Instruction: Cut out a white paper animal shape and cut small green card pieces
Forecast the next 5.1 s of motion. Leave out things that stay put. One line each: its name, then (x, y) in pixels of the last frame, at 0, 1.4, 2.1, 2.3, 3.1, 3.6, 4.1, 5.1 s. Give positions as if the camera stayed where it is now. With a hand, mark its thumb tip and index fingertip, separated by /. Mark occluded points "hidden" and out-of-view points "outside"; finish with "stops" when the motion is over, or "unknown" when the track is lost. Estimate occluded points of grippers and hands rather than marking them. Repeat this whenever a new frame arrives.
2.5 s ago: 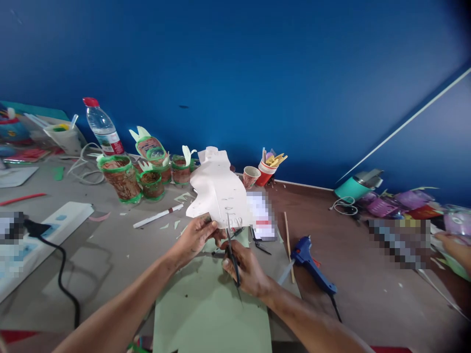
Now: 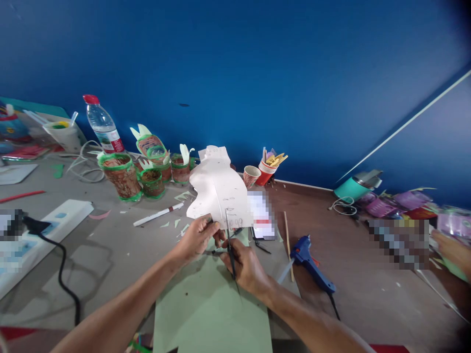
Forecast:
white paper cutout: (219, 194) (237, 204) (234, 201) (230, 203) (224, 201) (223, 203) (221, 204) (229, 207)
black-handled scissors: (230, 243) hidden (253, 220) (249, 222) (246, 238) (249, 241) (252, 247) (257, 224)
left hand: (226, 223)/(224, 232) (224, 235)/(228, 233) (222, 227)/(229, 223) (229, 235)/(229, 229) (220, 226)/(216, 223) (220, 228)/(212, 230) (215, 226)/(210, 227) (227, 235)/(222, 238)

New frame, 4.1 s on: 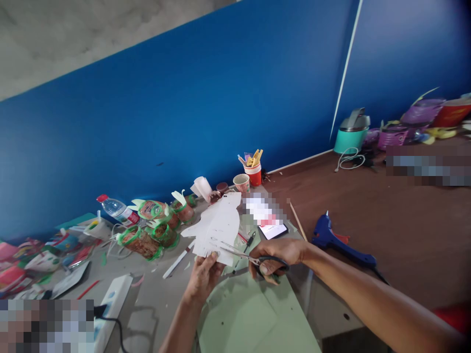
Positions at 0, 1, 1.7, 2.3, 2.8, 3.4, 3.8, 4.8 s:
black-handled scissors: (249, 258) (251, 233) (251, 235) (251, 235) (251, 234) (255, 232) (256, 234) (253, 227)
left hand: (217, 251)/(218, 253) (230, 255)/(232, 259) (241, 262)/(238, 272) (236, 262)/(239, 267) unknown
right hand: (264, 273)/(254, 282) (243, 248)/(241, 234) (244, 250)/(245, 238) (241, 250)/(245, 237) (242, 251)/(244, 236) (242, 246)/(245, 232) (243, 247)/(246, 230) (246, 236)/(249, 226)

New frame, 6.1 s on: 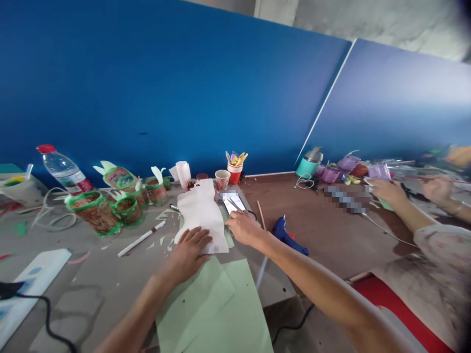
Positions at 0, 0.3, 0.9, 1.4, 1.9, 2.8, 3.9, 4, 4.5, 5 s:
white paper cutout: (202, 218) (195, 215) (192, 214) (191, 216) (193, 218) stops
black and clear pen: hidden hidden hidden (231, 233) (227, 222) (230, 231) (229, 231) (230, 231) (233, 229) (230, 232)
left hand: (205, 255)/(212, 240) (203, 247)/(205, 236) (194, 241)/(199, 234) (194, 242)/(200, 235) (199, 245)/(203, 239) stops
right hand: (231, 226)/(230, 229) (226, 231)/(225, 235) (223, 236)/(218, 238) (245, 224)/(241, 230) (221, 224)/(222, 223) (219, 235)/(220, 238) (219, 235)/(219, 238) (220, 234)/(221, 237) (223, 232)/(223, 235) (219, 236)/(220, 239)

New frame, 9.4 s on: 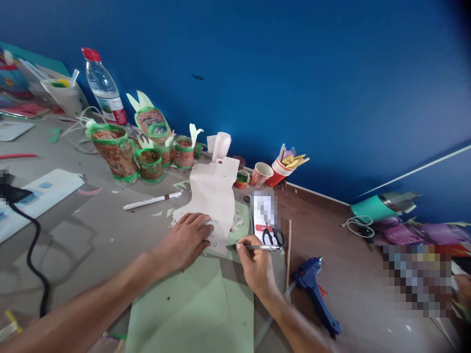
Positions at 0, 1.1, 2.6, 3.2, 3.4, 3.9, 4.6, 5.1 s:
white paper cutout: (212, 204) (212, 203) (211, 202) (209, 198) (207, 195) (207, 194) (227, 185) (231, 185)
black and clear pen: (253, 247) (246, 248) (261, 254) (234, 247) stops
left hand: (206, 240)/(213, 232) (207, 239)/(213, 232) (206, 239)/(212, 231) (202, 232)/(210, 225) (198, 227)/(207, 220) (199, 223)/(205, 218) (189, 202)/(188, 186) (203, 228)/(213, 218)
right hand: (239, 244)/(238, 249) (233, 245)/(230, 247) (248, 239)/(242, 227) (234, 244)/(227, 225) (238, 247)/(229, 230) (228, 221)/(229, 205) (236, 198)/(236, 197) (251, 207)/(251, 204)

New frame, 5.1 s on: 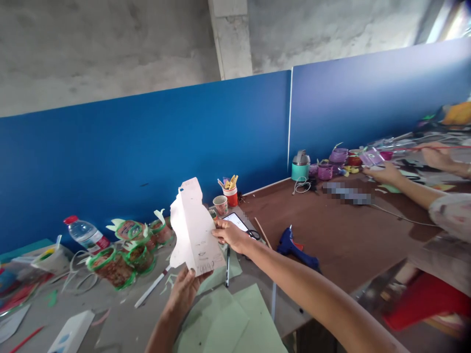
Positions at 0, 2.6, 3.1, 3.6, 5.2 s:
white paper cutout: (194, 229) hidden (169, 231) (175, 232) (180, 231)
black-handled scissors: (250, 233) (234, 260) (225, 281) (218, 278) (219, 276)
right hand: (211, 233)/(211, 231) (233, 263)/(223, 260) (223, 294)/(220, 288) (219, 291)/(215, 283) (217, 290)/(218, 285)

